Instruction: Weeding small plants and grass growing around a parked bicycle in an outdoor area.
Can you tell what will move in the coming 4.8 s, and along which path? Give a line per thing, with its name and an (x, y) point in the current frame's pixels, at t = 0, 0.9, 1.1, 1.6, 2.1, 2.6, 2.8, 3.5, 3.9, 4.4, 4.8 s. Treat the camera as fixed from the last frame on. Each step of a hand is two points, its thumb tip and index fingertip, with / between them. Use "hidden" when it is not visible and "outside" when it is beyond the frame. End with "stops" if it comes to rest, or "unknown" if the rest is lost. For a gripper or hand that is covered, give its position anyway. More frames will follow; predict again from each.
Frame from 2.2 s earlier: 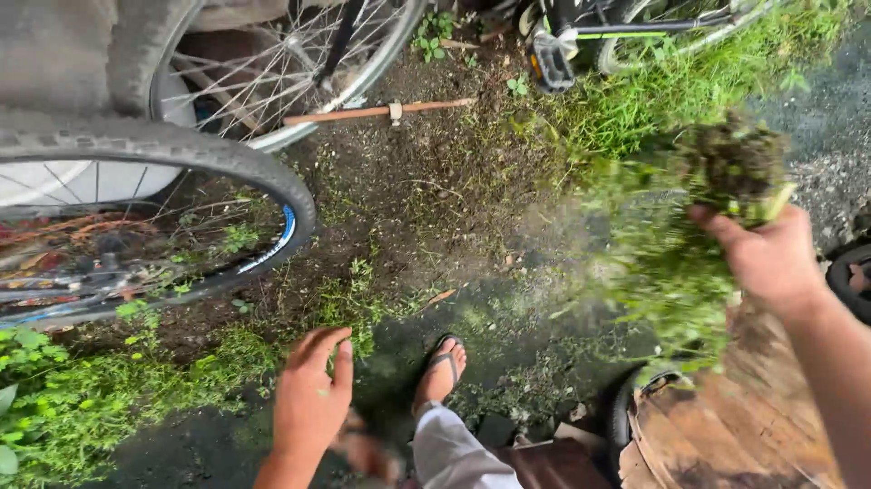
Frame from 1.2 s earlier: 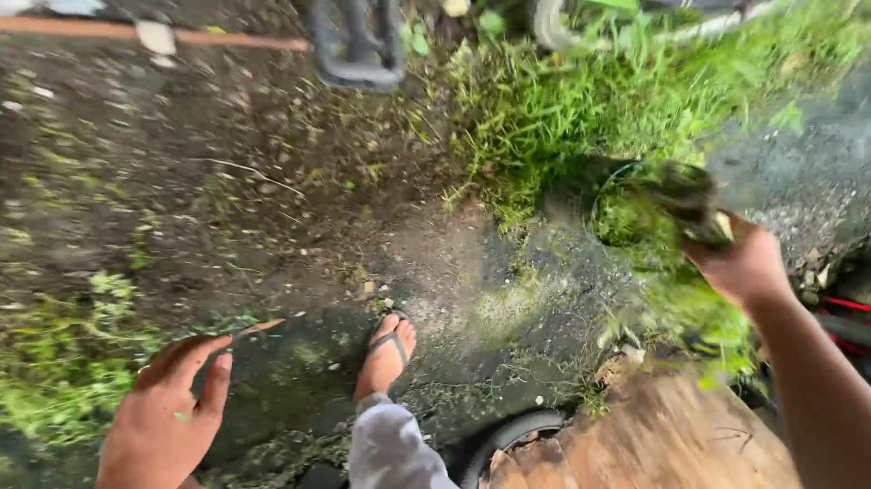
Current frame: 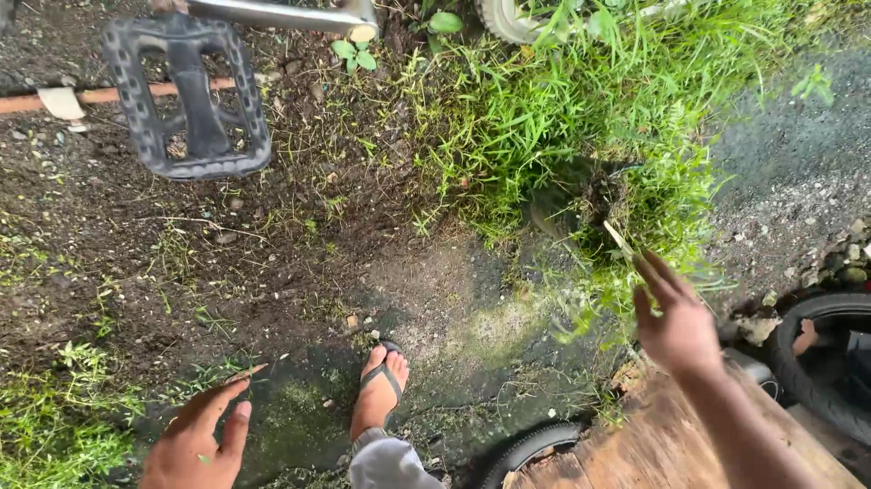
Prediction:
large weed clump with muddy roots: (637, 224) (664, 218) (647, 209) (622, 198) hidden hidden hidden hidden hidden hidden hidden
left hand: (245, 405)/(242, 381) (275, 410)/(274, 389) (268, 415)/(267, 391) (237, 448)/(220, 417) outside outside outside outside outside outside outside
right hand: (638, 289)/(634, 264) (598, 252)/(596, 239) (589, 246)/(580, 226) (605, 230)/(602, 217) (418, 252)/(411, 225) (103, 466)/(91, 441) (112, 481)/(102, 459) (73, 483)/(62, 469) outside (33, 444)/(52, 418) (6, 432)/(22, 389)

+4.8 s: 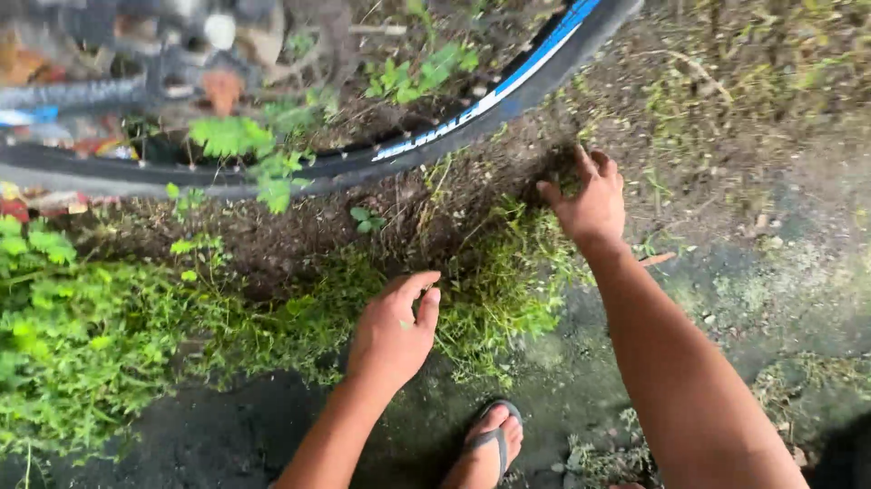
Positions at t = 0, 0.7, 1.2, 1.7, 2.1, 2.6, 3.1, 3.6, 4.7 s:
bunch of thin green weeds: (497, 285) (497, 285) (497, 285) (497, 285) (524, 282) (507, 285) (488, 303) (496, 313) (481, 323)
left hand: (434, 285)/(432, 270) (428, 284)/(427, 268) (433, 283)/(432, 268) (425, 278)/(422, 262) (525, 339)/(520, 304) (512, 320)/(508, 305) (492, 218)/(488, 214) (481, 307)/(485, 276) (442, 311)/(447, 292)
right hand: (543, 187)/(579, 147) (608, 149)/(607, 149) (602, 145)/(605, 144) (579, 216)/(581, 208) (513, 203)/(540, 205) (515, 225)/(521, 225) (508, 231)/(510, 232) (522, 270)/(530, 255) (489, 259)/(496, 263)

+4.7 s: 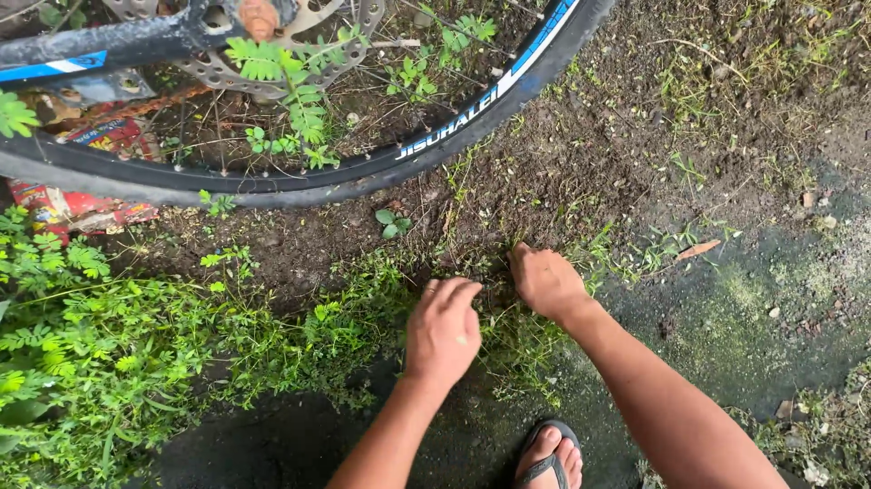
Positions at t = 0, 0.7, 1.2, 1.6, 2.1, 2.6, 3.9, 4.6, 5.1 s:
bunch of thin green weeds: (517, 337) (508, 332) (490, 348) (495, 334) (498, 328) (500, 324) (500, 343) (509, 350) (522, 364)
left hand: (466, 305)/(471, 287) (432, 281)/(440, 272) (418, 288)/(418, 280) (447, 255)/(448, 243) (463, 248)/(467, 242) (466, 267)/(467, 263) (462, 250)/(452, 274) (465, 297)/(464, 305) (497, 340)/(495, 344)
right hand: (514, 257)/(523, 264) (499, 288)/(499, 288) (462, 324)/(480, 320) (514, 255)/(534, 248) (551, 271)/(542, 280) (483, 241)/(485, 242) (508, 283)/(529, 271) (509, 286)/(526, 275) (490, 296)/(508, 296)

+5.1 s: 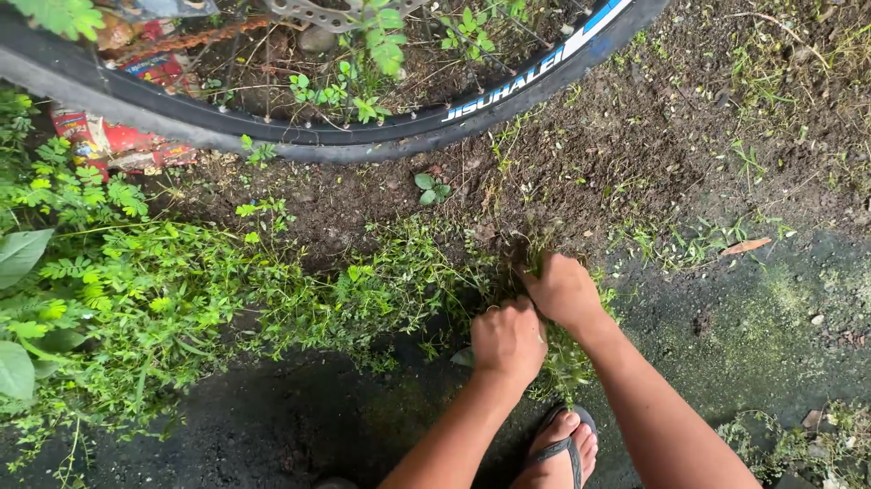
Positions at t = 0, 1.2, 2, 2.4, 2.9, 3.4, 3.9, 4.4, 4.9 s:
bunch of thin green weeds: (555, 346) (550, 350) (521, 326) (526, 336) (510, 337) (510, 345) (504, 349) (503, 349) (515, 357)
left hand: (529, 319)/(527, 324) (519, 331)/(509, 329) (499, 261)/(472, 289) (480, 283)/(471, 295) (458, 275)/(465, 287) (475, 288)/(474, 292) (469, 310)/(470, 311) (469, 310)/(467, 305) (498, 322)/(477, 346)
right hand: (524, 273)/(542, 276) (543, 296)/(553, 294) (527, 287)/(548, 283) (527, 290)/(552, 290) (497, 264)/(509, 288) (479, 271)/(481, 270) (476, 288)/(469, 290) (461, 278)/(453, 280) (487, 302)/(491, 315)

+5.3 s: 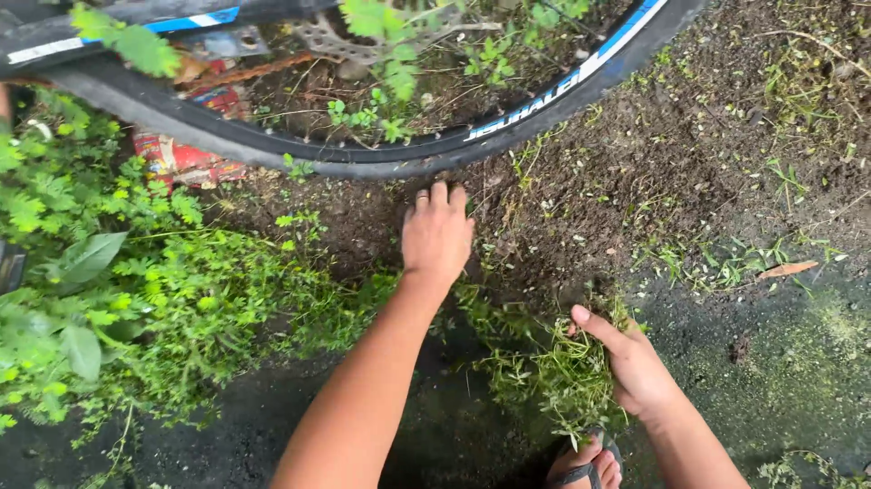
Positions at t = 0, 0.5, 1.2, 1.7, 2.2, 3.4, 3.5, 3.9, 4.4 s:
bunch of thin green weeds: (569, 369) (555, 337) (531, 337) (512, 331) (525, 315) (457, 302) (457, 305) (445, 312) (448, 314)
left hand: (470, 220)/(458, 193) (451, 218)/(452, 204) (492, 308)/(488, 296) (456, 252)/(423, 230) (421, 257)/(427, 247) (417, 284)/(421, 263) (410, 293)/(415, 274) (403, 302)/(410, 293) (417, 308)/(426, 297)
right hand: (582, 312)/(574, 325) (573, 277)/(565, 271) (510, 282)/(506, 284) (501, 277)/(516, 288) (507, 268)/(519, 267) (462, 247)/(468, 257) (471, 251)/(491, 260) (424, 245)/(445, 260) (417, 259)/(429, 264)

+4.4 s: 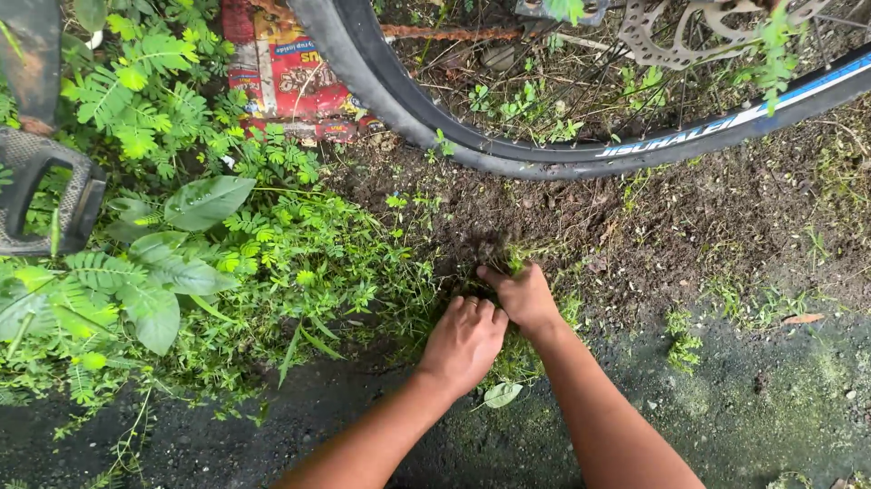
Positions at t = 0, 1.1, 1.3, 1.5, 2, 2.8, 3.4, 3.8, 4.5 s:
bunch of thin green weeds: (514, 333) (502, 319) (517, 343) (521, 353) (523, 355) (523, 338) (522, 348) (501, 340) (476, 345)
left hand: (484, 324)/(489, 313) (496, 354)/(501, 342) (522, 398)/(514, 394) (531, 416)/(515, 397) (538, 282)/(507, 266) (505, 292)/(506, 276) (505, 363)/(495, 335) (446, 331)/(442, 309) (454, 331)/(451, 341)
right hand: (482, 273)/(487, 279) (478, 289)/(486, 302) (512, 324)/(511, 325) (528, 332)/(527, 332) (542, 328)/(538, 328) (526, 271)/(526, 286) (531, 314)/(535, 316) (491, 293)/(516, 302) (451, 305)/(450, 306)

